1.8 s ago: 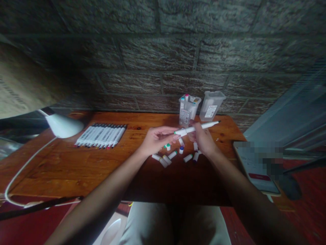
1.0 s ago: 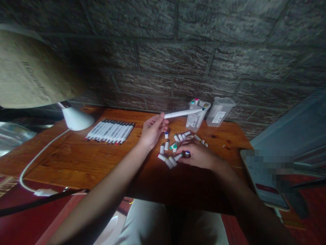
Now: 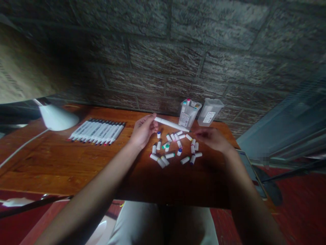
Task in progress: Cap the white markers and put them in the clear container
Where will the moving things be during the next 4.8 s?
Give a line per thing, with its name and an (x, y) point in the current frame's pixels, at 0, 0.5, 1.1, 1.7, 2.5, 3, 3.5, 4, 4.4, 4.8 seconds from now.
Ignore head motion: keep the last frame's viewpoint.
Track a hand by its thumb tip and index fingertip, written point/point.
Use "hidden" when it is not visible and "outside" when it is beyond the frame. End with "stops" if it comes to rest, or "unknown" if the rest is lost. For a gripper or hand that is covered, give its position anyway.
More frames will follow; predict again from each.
white marker with green ends: (171, 124) (166, 121) (164, 116) (166, 116) (176, 124) (180, 136) (176, 136) (181, 127) (176, 121) (170, 122)
white cap with green top: (185, 160) (184, 159) (193, 130) (195, 122) (193, 126) (193, 127) (193, 127) (193, 128) (194, 124) (182, 131)
left hand: (158, 114)/(155, 121) (153, 112)/(151, 119) stops
right hand: (195, 137)/(193, 137) (186, 163)/(185, 161) (190, 136)/(189, 130) (196, 125)/(196, 120) (192, 125)/(191, 130) (193, 129)/(196, 139) (189, 130)/(192, 142) (194, 123)/(195, 134) (190, 128)/(190, 123) (183, 134)/(186, 133)

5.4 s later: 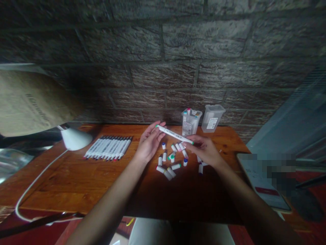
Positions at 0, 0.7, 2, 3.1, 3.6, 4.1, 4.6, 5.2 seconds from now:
white marker with green ends: (175, 135) (173, 138) hidden (191, 116) (188, 120) stops
white cap with green top: (190, 142) (185, 149) hidden hidden hidden hidden hidden hidden
right hand: (184, 145)/(183, 142) (181, 154)/(178, 149) unknown

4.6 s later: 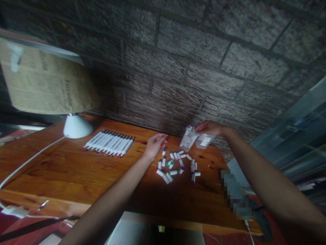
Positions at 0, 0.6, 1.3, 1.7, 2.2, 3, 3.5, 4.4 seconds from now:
right hand: (198, 134)/(196, 133) (192, 130)/(190, 130) (194, 128)/(193, 127) (197, 131)/(194, 129) (194, 129)/(194, 128) (195, 128)/(196, 130) (195, 134)/(196, 133) (191, 131)/(190, 131)

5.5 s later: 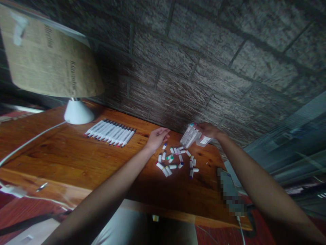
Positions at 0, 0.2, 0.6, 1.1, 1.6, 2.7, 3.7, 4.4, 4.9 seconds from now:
left hand: (172, 130)/(170, 132) (172, 130)/(170, 132) (171, 131)/(170, 132) (172, 131)/(170, 132) (172, 131)/(170, 132) (172, 131)/(170, 133) (172, 132)/(171, 133) (171, 132)/(171, 133) (159, 134)/(158, 136)
right hand: (193, 127)/(195, 134) (193, 126)/(193, 130) (193, 126)/(193, 130) (191, 130)/(193, 135) (193, 128)/(192, 132) (199, 129)/(200, 129) (197, 123)/(197, 126) (202, 124)/(201, 124) (199, 141)/(198, 151)

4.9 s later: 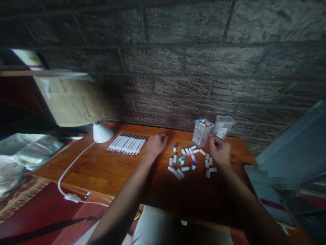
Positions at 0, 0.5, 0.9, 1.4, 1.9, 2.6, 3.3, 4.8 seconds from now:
white marker with dark tips: (141, 146) (144, 143) (145, 141) (145, 143) (175, 133) (173, 139) (173, 141) (201, 145)
left hand: (167, 137)/(167, 139) (148, 144)/(144, 143) (144, 141)/(143, 141) (145, 144)/(144, 145) (173, 132)/(173, 130) (173, 139)/(174, 135) (173, 141)/(176, 135) (178, 139)/(177, 140)
right hand: (209, 137)/(210, 148) (212, 136)/(211, 147) (212, 136)/(210, 146) (211, 136)/(208, 146) (208, 137)/(209, 148) (205, 138)/(206, 148) (200, 141)/(201, 150) (206, 137)/(207, 142)

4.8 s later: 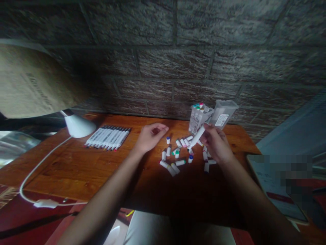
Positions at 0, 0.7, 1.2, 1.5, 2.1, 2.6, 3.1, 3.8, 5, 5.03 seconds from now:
white marker with dark tips: (198, 135) (202, 134) (197, 145) (205, 123) (202, 142) (202, 138) (212, 141) (200, 150) (210, 143) (211, 143)
white cap with dark purple top: (168, 140) (171, 131) (168, 128) (170, 131) (174, 134) (168, 129) (170, 132) (173, 135) (171, 131) (171, 131)
left hand: (170, 130)/(169, 130) (173, 133)/(173, 129) (168, 126)/(170, 125) (171, 128)/(171, 126) (174, 132)/(174, 129) (169, 128)/(170, 125) (171, 130)/(173, 126) (175, 134)/(176, 130) (171, 131)/(174, 124) (171, 131)/(174, 124)
right hand: (203, 125)/(205, 132) (209, 122)/(202, 126) (195, 131)/(197, 133) (201, 130)/(195, 126) (184, 143)/(182, 138) (187, 141)/(187, 143) (191, 141)/(189, 141) (184, 147)/(179, 142) (188, 144)/(187, 143) (188, 144)/(186, 143)

